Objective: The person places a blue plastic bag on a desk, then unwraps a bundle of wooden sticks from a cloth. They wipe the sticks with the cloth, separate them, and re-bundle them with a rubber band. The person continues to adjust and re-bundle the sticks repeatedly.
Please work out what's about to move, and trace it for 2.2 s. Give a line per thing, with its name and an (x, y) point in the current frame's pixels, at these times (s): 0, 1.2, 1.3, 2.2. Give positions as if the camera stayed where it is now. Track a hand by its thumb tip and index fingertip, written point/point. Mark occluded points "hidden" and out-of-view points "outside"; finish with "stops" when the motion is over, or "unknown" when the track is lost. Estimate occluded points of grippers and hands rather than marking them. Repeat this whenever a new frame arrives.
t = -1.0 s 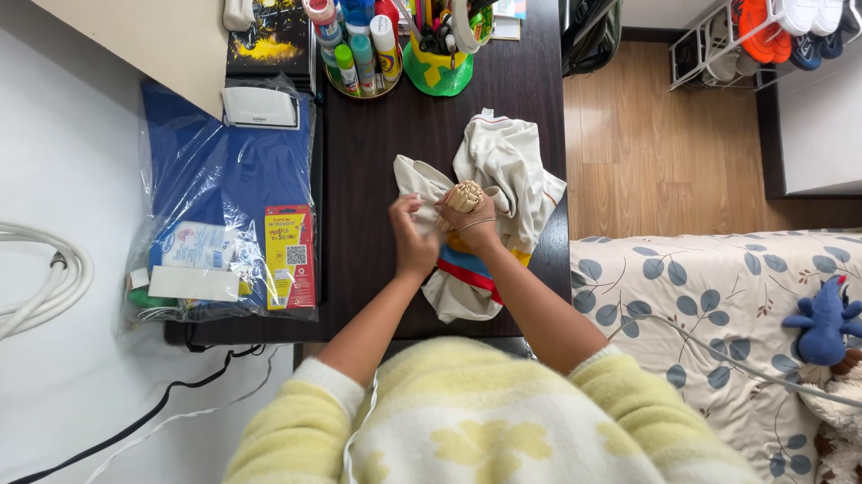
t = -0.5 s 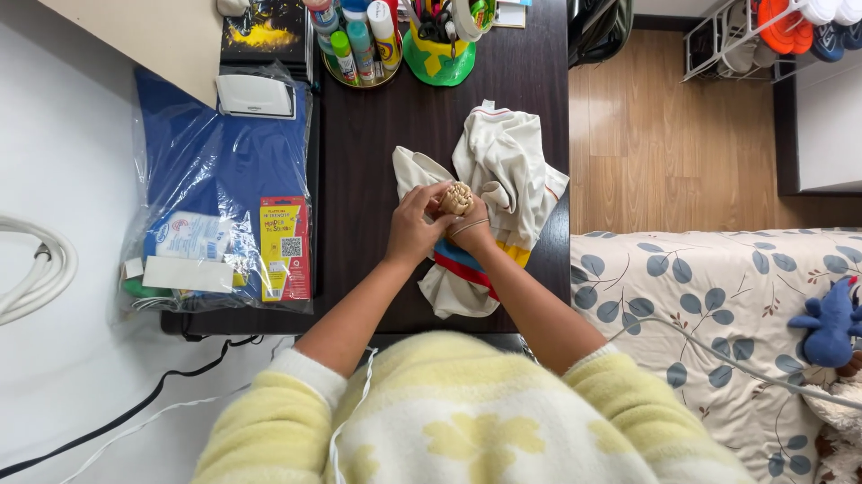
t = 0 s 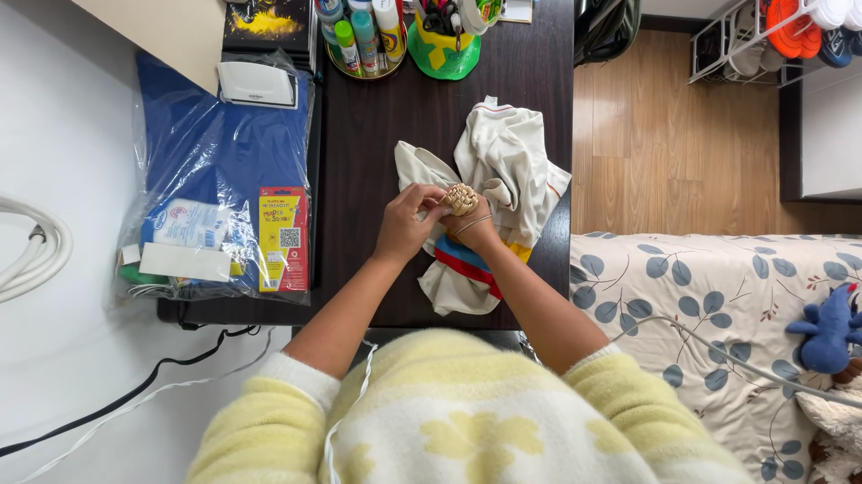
single wooden stick: hidden (426, 180) (436, 203) hidden
left hand: (449, 207)/(445, 190) (431, 171)/(420, 164) (439, 186)/(429, 178) (448, 203)/(450, 193)

